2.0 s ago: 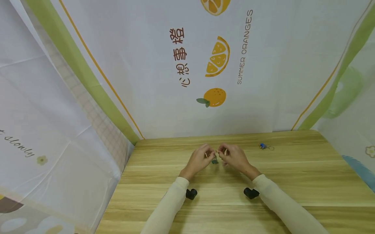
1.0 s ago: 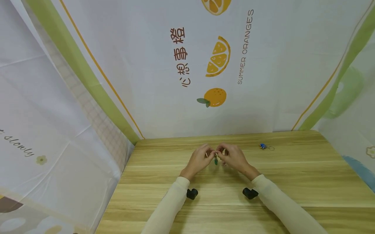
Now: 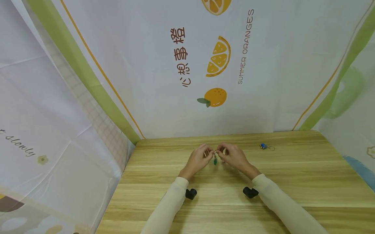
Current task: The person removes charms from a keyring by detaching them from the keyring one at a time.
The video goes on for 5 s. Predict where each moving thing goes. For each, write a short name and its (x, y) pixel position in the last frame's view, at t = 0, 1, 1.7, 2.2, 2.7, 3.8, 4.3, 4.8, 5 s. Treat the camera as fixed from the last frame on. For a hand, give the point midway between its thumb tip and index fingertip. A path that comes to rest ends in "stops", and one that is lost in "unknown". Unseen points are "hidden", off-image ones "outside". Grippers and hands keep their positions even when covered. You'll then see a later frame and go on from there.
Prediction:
light blue and pink figurine charm: hidden hidden hidden hidden (221, 158) (222, 154) (228, 152) (234, 149) (237, 148)
left hand: (211, 153) (212, 154) (212, 153) (210, 153) (208, 151) (207, 149) stops
right hand: (215, 153) (213, 153) (215, 153) (213, 154) (215, 153) (218, 149) (224, 146) (231, 142) (234, 141)

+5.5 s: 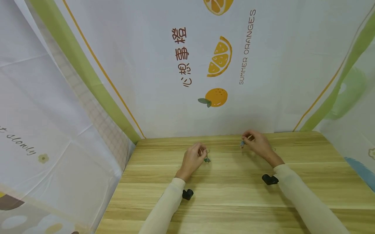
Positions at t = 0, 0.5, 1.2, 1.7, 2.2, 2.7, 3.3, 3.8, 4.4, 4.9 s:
light blue and pink figurine charm: (242, 144) (246, 141) (252, 138) (255, 140) (259, 141) stops
right hand: (240, 138) (245, 134) (252, 132) (256, 133) (262, 134) (266, 137) (269, 141) (269, 143) (259, 140) (236, 143)

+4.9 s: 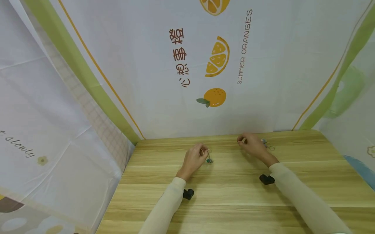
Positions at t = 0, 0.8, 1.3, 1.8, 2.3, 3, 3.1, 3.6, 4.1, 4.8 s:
right hand: (235, 143) (211, 153) (210, 153) (211, 153) (213, 153) (212, 153) (212, 154) (211, 156) (212, 153) (212, 150)

